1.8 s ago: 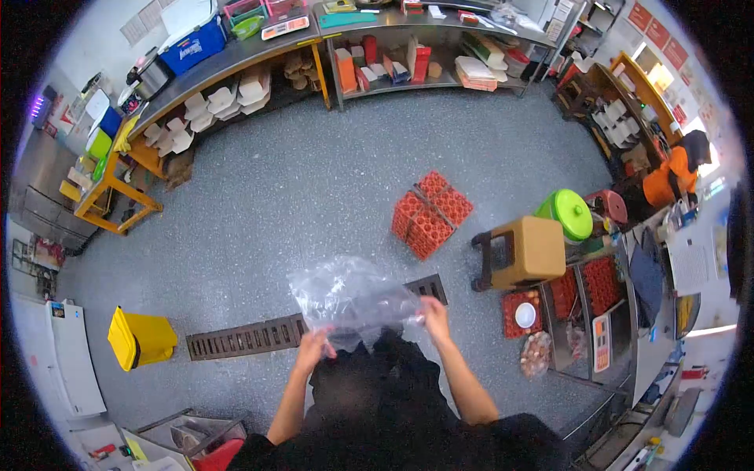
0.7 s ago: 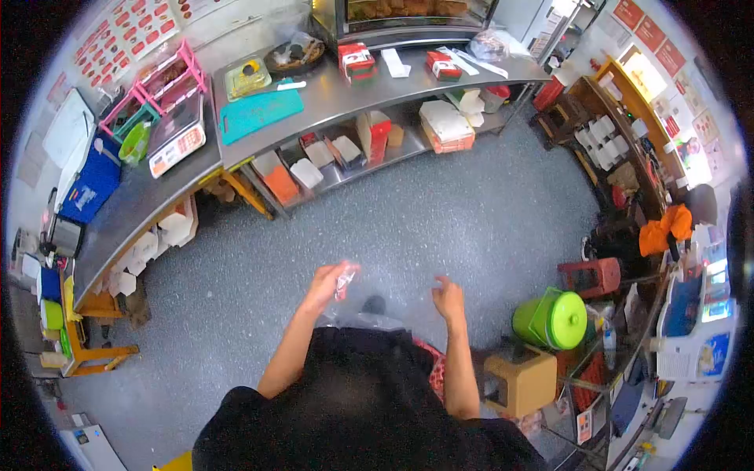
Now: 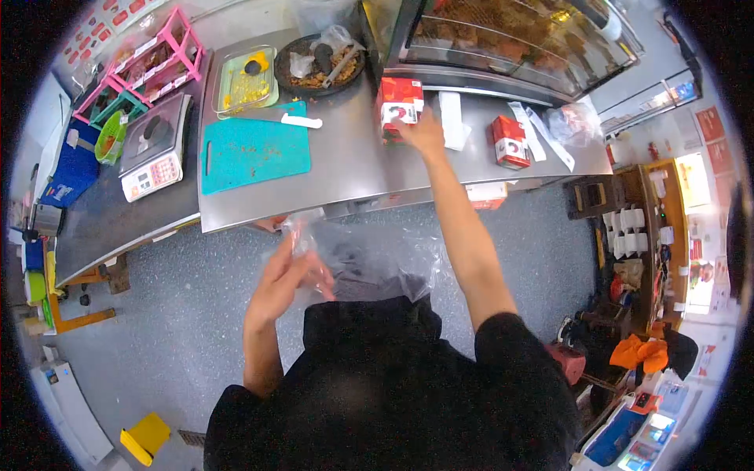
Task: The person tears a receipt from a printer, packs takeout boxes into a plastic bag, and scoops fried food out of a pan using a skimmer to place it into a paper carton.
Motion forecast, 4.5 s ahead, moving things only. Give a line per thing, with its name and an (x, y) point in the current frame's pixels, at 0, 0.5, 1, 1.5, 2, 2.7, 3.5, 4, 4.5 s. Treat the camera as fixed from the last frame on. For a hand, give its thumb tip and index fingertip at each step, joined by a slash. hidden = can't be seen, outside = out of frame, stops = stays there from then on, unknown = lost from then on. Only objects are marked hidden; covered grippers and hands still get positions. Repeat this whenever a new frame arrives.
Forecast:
clear plastic bag: (368, 259) (468, 133) (538, 53) (433, 91) (375, 106) (373, 101) (375, 113) (381, 108) (382, 98)
red takeout box: (401, 104) (420, 102) (519, 96) (411, 137) (364, 147) (372, 148) (374, 108) (374, 108) hidden
red takeout box: (395, 132) (395, 132) (395, 132) (395, 132) (395, 132) (395, 132) (397, 107) (436, 75) (376, 144)
left hand: (315, 255)/(309, 220) (467, 118)/(429, 102) (553, 46)/(504, 29) (398, 74)/(377, 74) (335, 99)/(335, 96) (334, 94)/(335, 91) (369, 129)/(377, 124) (342, 85)/(348, 86) (340, 78)/(346, 85)
right hand: (395, 125)/(425, 108) (439, 101)/(444, 82) (546, 111)/(546, 64) (437, 159)/(425, 110) (374, 164)/(370, 119) (384, 169)/(361, 126) (381, 118)/(414, 92) (423, 84)/(446, 52) (386, 161)/(363, 122)

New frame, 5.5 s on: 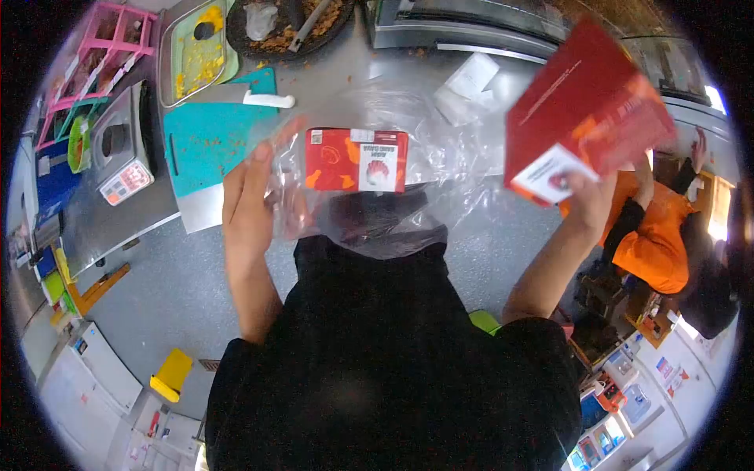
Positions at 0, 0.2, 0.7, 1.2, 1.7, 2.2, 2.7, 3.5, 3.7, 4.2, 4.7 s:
clear plastic bag: (379, 171) (354, 209) (402, 179) (484, 167) (547, 114) (541, 108) (541, 103) (560, 96) (560, 96) (560, 96) hidden
red takeout box: (583, 118) (356, 137) (354, 170) (498, 169) (599, 149) (595, 142) (596, 141) (542, 119) (542, 119) (542, 119) hidden
left hand: (256, 140)/(293, 127) (223, 146)/(264, 135) (237, 150)/(277, 156) (530, 109)/(530, 123) (658, 94)/(649, 93) (669, 134)/(659, 130) (663, 129)/(653, 132) (531, 163)/(528, 164) (542, 268)/(540, 264) (451, 424)/(451, 419) (365, 363)/(367, 358)
right hand: (549, 171)/(565, 118) (411, 216)/(420, 108) (490, 208)/(515, 197) (643, 218)/(656, 226) (694, 189)/(698, 192) (571, 205)/(568, 196) (537, 178)/(532, 156) (495, 262)/(496, 260) (420, 303)/(416, 302) (331, 357)/(329, 352) (278, 387)/(279, 383)

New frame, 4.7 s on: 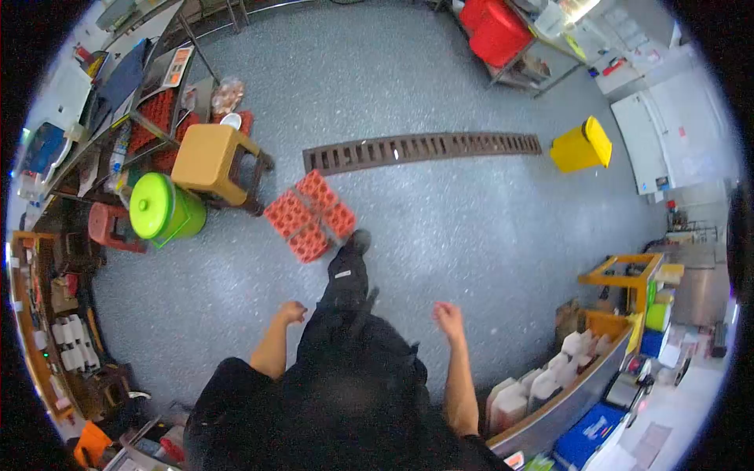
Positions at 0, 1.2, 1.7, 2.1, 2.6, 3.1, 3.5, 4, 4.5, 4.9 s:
left hand: (305, 308)/(304, 315) (381, 32)/(378, 37) (353, 23)/(349, 25) outside outside outside outside outside outside outside
right hand: (437, 307)/(435, 305) (470, 67)/(469, 73) outside outside outside outside outside outside outside outside

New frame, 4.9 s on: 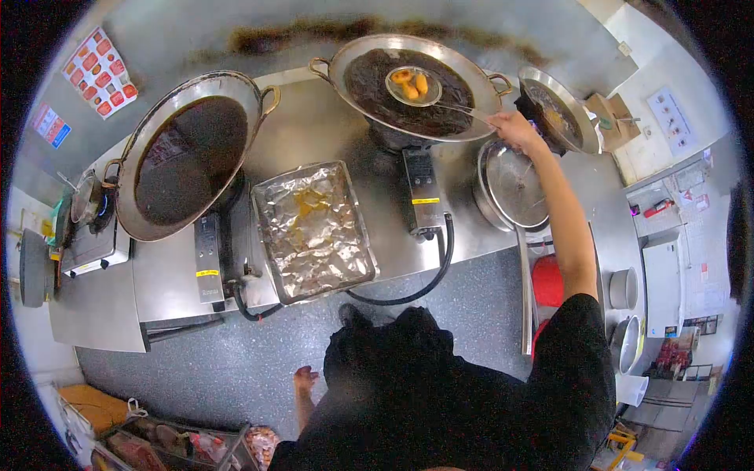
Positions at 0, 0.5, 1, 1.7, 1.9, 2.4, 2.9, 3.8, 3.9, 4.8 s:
small wire skimmer: (413, 86) (510, 109) (516, 191) (515, 191) (515, 191) (515, 191) (520, 194) (520, 181) (512, 178) (512, 184)
golden fried food pieces: (410, 84) (508, 106) (515, 189) (514, 191) (514, 191) (514, 191) (520, 194) (518, 179) (513, 177) (510, 181)
left hand: (308, 365)/(311, 367) (347, 365)/(347, 365) (445, 334)/(440, 328) (441, 252)/(433, 253) (460, 300)/(454, 301) (437, 353)/(429, 352) (418, 388)/(416, 387) (449, 409)/(448, 409) (463, 389)/(458, 390) (487, 360)/(483, 361)
right hand: (490, 118)/(492, 127) (577, 183)/(572, 191) (559, 244)/(556, 248) (553, 271)/(540, 274) (497, 330)/(496, 331) (501, 316)/(497, 320) (569, 240)/(570, 245) (566, 240)/(563, 247) (563, 230)/(562, 238) (566, 227)/(566, 236)

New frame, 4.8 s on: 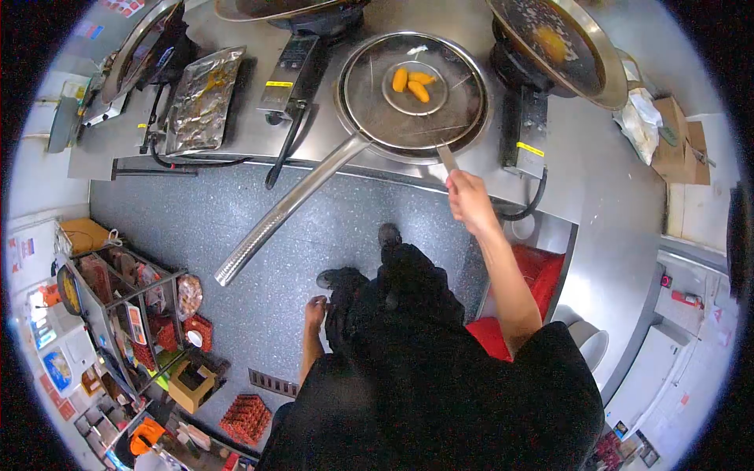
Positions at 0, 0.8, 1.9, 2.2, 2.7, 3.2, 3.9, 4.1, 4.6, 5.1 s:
left hand: (325, 298)/(325, 298) (332, 293)/(332, 292) (330, 292)/(330, 291) (330, 295)/(331, 295) (318, 314)/(319, 313) (284, 365)/(289, 364) (268, 414)/(272, 411) (264, 424)/(268, 421) (285, 430)/(287, 428) (278, 469)/(278, 466)
right hand: (455, 170)/(449, 185) (465, 171)/(461, 186) (462, 170)/(455, 186) (448, 174)/(439, 189) (422, 232)/(429, 237) (302, 281)/(311, 284) (232, 317)/(236, 315) (197, 343)/(198, 338) (203, 415)/(204, 412) (228, 425)/(228, 422)

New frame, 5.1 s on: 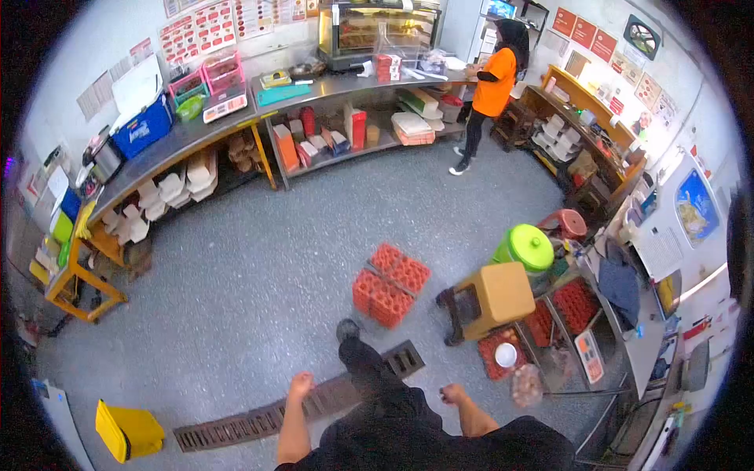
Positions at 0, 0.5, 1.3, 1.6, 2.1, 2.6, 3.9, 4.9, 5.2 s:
left hand: (312, 375)/(313, 375) (266, 332)/(267, 336) (242, 258)/(243, 263) (244, 276)/(239, 281) (250, 298)/(236, 297) (250, 298)/(239, 295) (263, 292)/(254, 293) (262, 281)/(254, 291) (261, 286)/(253, 290)
right hand: (440, 391)/(441, 395) (353, 248)/(354, 254) (339, 277)/(342, 281) (333, 265)/(338, 267) (337, 239)/(340, 245) (328, 249)/(335, 256) (329, 249)/(334, 255) (345, 274)/(346, 279) (338, 262)/(343, 272)

